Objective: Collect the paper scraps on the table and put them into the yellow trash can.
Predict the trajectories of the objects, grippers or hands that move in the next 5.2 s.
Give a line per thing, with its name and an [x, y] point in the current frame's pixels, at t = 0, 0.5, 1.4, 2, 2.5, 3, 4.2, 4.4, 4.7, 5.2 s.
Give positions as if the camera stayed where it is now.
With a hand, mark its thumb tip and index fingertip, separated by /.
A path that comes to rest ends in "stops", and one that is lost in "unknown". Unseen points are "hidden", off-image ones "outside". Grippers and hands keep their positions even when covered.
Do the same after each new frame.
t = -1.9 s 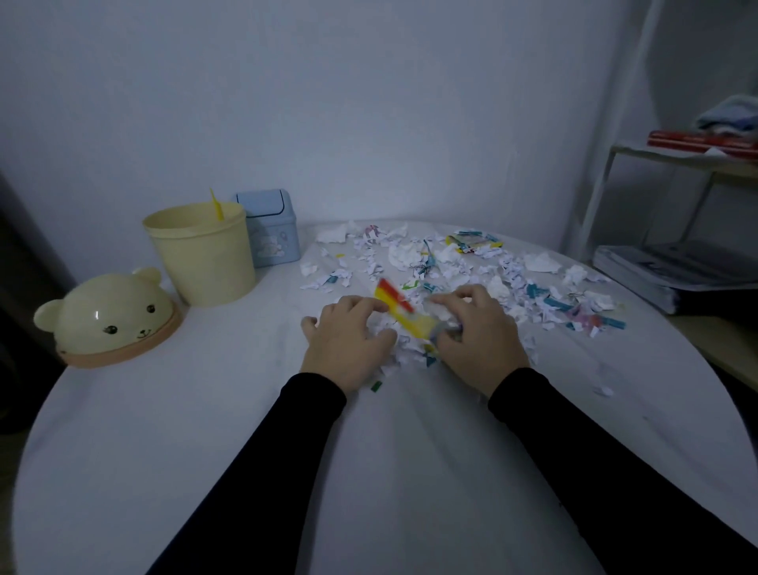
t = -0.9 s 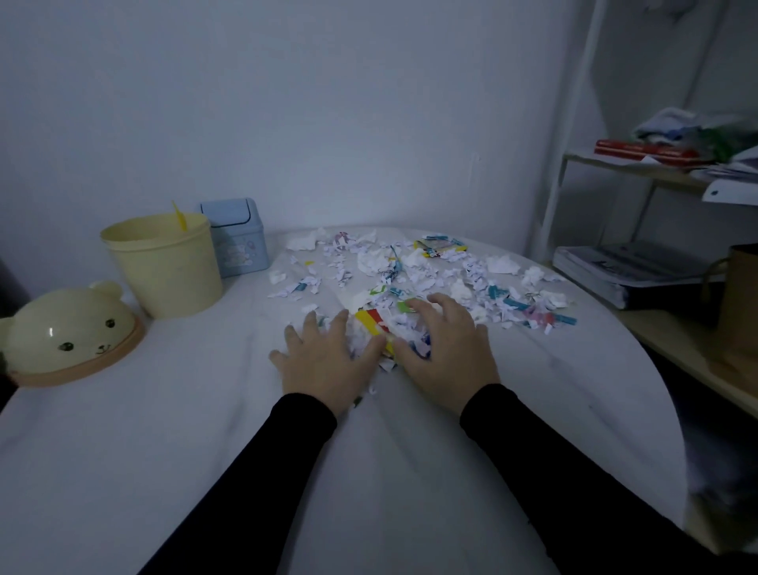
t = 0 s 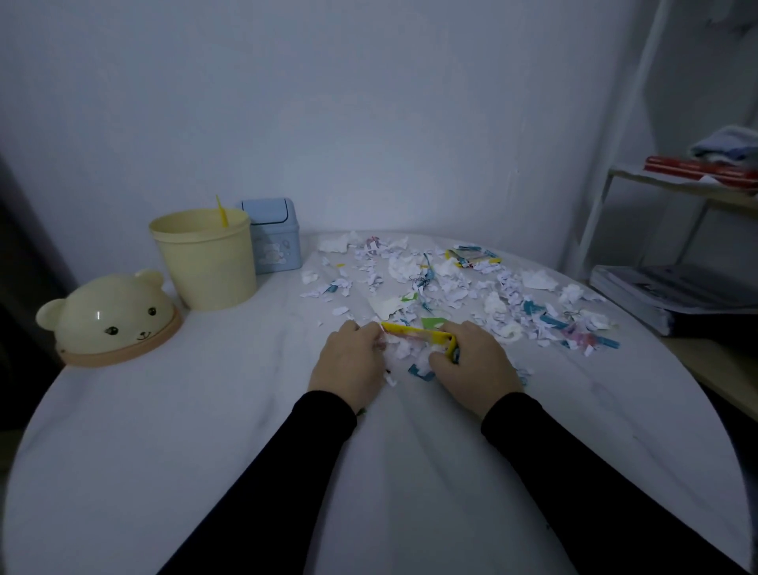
yellow snack wrapper with paper scraps: [436, 339] [440, 339] [427, 308] [315, 215] [190, 151] [196, 202] [209, 218] stops
handful of white paper scraps: [377, 340] [381, 344] [340, 319] [245, 210] [163, 150] [175, 187] hidden hidden hidden hidden
left hand: [371, 342]/[377, 341] [386, 340]/[377, 340] [356, 306]/[352, 319] [263, 183]/[267, 208] [175, 131]/[183, 154] [189, 182]/[181, 201] [185, 199]/[198, 196] [187, 196]/[191, 187] [187, 193]/[197, 190] [170, 172]/[182, 166]
right hand: [429, 349]/[438, 348] [437, 339]/[454, 347] [433, 270]/[437, 311] [328, 178]/[326, 203] [212, 122]/[210, 143] [201, 156]/[202, 190] [202, 200]/[185, 189] [204, 175]/[184, 176] [190, 185]/[183, 179] [190, 189]/[182, 176]

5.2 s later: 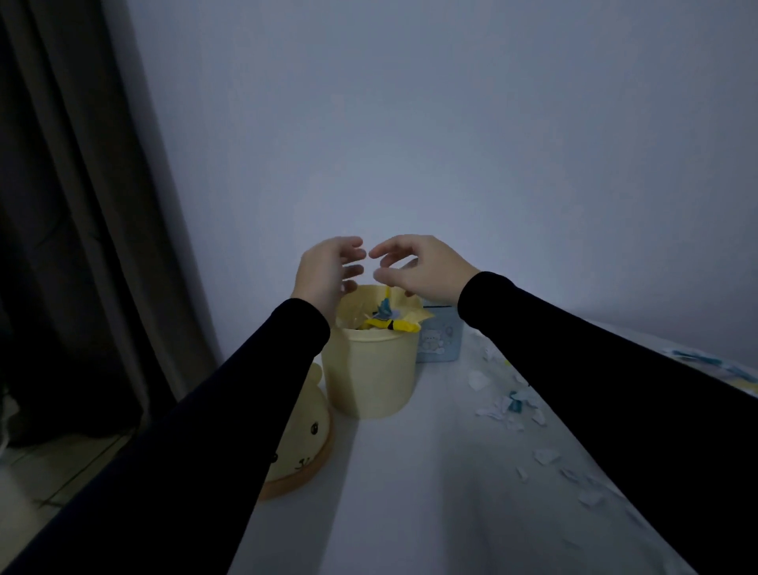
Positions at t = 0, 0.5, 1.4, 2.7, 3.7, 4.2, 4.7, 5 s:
yellow snack wrapper with paper scraps: [397, 314] [388, 325] [364, 309] [371, 305] stops
left hand: [351, 250]/[364, 244] [383, 254]/[393, 289] [357, 282]/[375, 263] outside/[647, 513] outside outside outside/[744, 486] outside/[728, 509]
right hand: [373, 272]/[366, 256] [375, 317]/[393, 319] [377, 321]/[374, 320] [708, 527]/[684, 491] outside outside outside outside

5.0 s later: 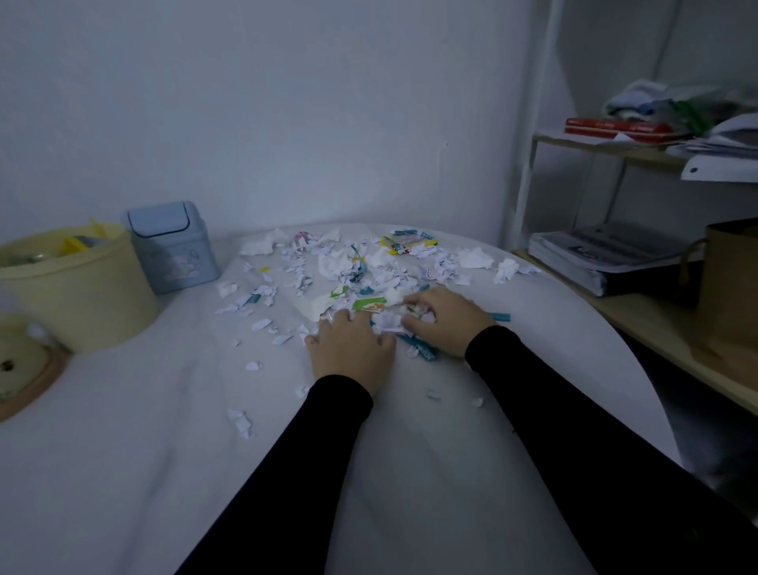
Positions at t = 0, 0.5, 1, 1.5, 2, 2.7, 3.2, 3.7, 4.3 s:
bunch of white, green and teal scraps: hidden [413, 330] [396, 314] [382, 306] [395, 290] [391, 290] [385, 298] [268, 262] [44, 146]
handful of white and teal paper scraps: hidden [330, 348] [350, 331] [348, 315] [328, 313] [333, 321] [320, 313] [200, 296] outside
left hand: [382, 330]/[366, 316] [333, 361]/[266, 335] [378, 335]/[351, 309] [360, 313]/[346, 303] [328, 301]/[322, 305] [339, 318]/[321, 314] [324, 294]/[305, 313] [198, 267]/[186, 305] outside
right hand: [402, 317]/[404, 300] [388, 339]/[423, 298] [371, 325]/[388, 288] [361, 308]/[378, 303] [381, 290]/[395, 293] [383, 292]/[373, 279] [376, 287]/[381, 300] [263, 229]/[283, 256] [45, 111]/[55, 144]

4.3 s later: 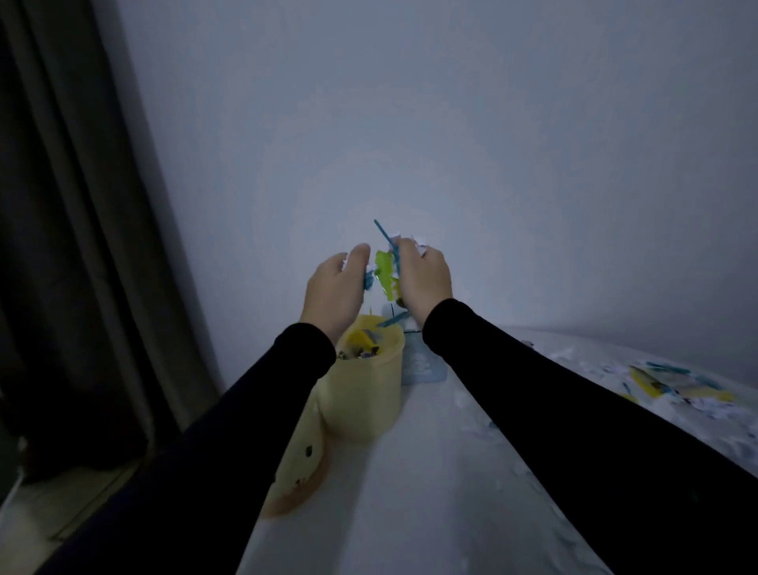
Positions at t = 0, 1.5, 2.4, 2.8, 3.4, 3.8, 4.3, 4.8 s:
bunch of white, green and teal scraps: [394, 267] [375, 326] [372, 334] [375, 332] [373, 346] [376, 351] [373, 341] [373, 341]
handful of white and teal paper scraps: [361, 273] [353, 344] [353, 344] [345, 349] [340, 350] [337, 352] stops
left hand: [366, 244]/[354, 274] [350, 263]/[353, 287] [355, 309]/[364, 307] [344, 321]/[349, 315] [370, 348]/[353, 347] [366, 335]/[354, 327] [436, 386]/[430, 363] [455, 419]/[429, 414]
right hand: [397, 236]/[404, 266] [369, 308]/[360, 306] [369, 322]/[353, 290] [361, 326]/[369, 304] [370, 340]/[372, 339] [371, 339]/[377, 341] [462, 387]/[452, 382] [459, 413]/[454, 393]

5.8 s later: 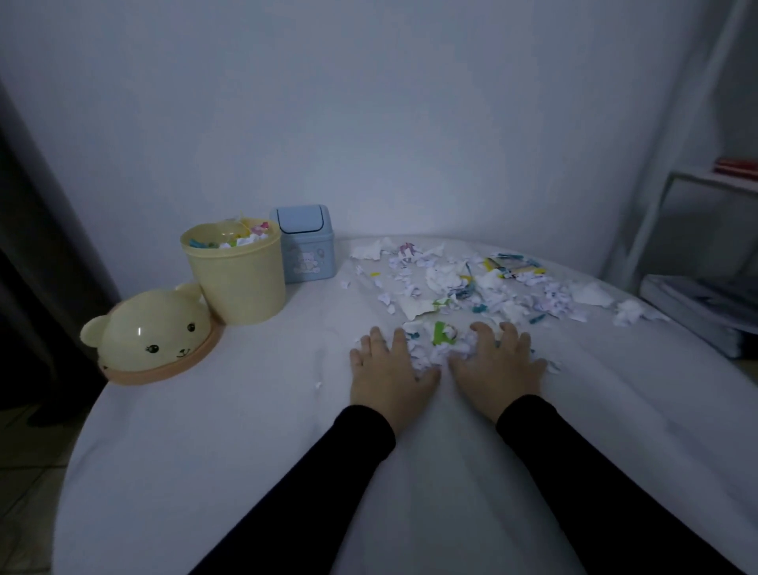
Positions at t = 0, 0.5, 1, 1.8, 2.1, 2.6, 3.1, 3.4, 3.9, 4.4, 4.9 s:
green printed wrapper with paper scraps: [447, 337] [442, 335] [447, 343] [464, 330] [411, 323] [279, 206] [238, 228] [243, 234] [244, 237] stops
small handful of white paper scraps: [415, 352] [409, 336] [383, 344] [370, 337] [364, 336] [251, 210] [222, 238] [219, 240] hidden hidden hidden
left hand: [438, 361]/[397, 324] [413, 347]/[426, 344] [389, 340]/[399, 330] [373, 327]/[372, 311] [371, 329]/[371, 313] [258, 201]/[261, 184] [221, 216]/[236, 218] [217, 221]/[234, 210] [223, 218]/[234, 225] [226, 238]/[234, 234] [229, 215]/[243, 209]
right hand: [451, 354]/[474, 327] [421, 336]/[422, 310] [432, 342]/[450, 350] [455, 303]/[461, 324] [403, 292]/[412, 309] [270, 175]/[278, 189] [222, 198]/[236, 212] [224, 209]/[237, 228] [240, 200]/[230, 200] [229, 195]/[222, 186] [253, 228]/[276, 219]

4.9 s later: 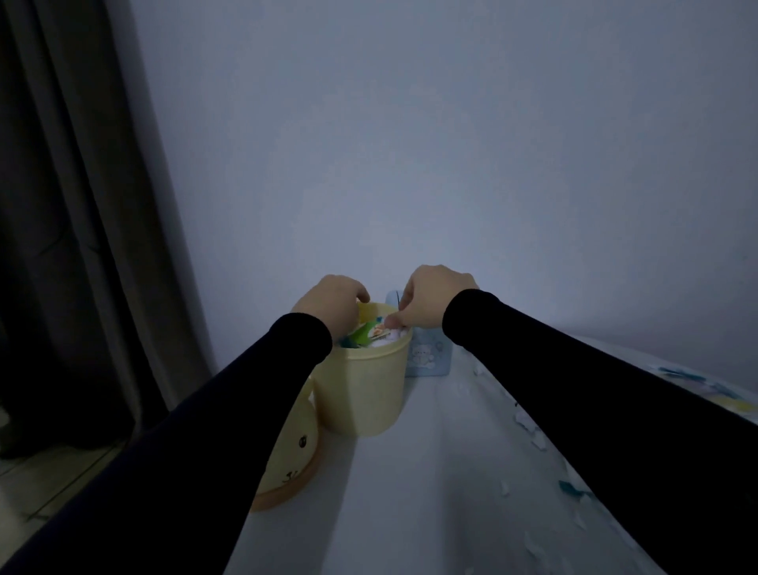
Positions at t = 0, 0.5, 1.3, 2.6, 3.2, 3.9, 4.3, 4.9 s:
cream and green wrapper with scraps: [595, 461] [595, 461] [595, 461] [595, 461] [634, 475] [629, 501] [582, 465] [545, 451]
small handful of white and teal scraps: hidden hidden hidden [715, 538] [689, 476] [680, 481] [680, 481] [723, 481]
left hand: [354, 301]/[366, 293] [357, 292]/[369, 294] [613, 567]/[540, 503] [674, 540]/[583, 437] [641, 483]/[620, 462] [691, 533]/[630, 488] [596, 463]/[566, 460] [556, 425]/[562, 457]
right hand: [381, 319]/[403, 309] [385, 316]/[401, 319] outside/[757, 531] [678, 521]/[715, 456] [663, 472]/[664, 450] [651, 475]/[661, 467] [668, 484]/[644, 461] [714, 448]/[692, 473]

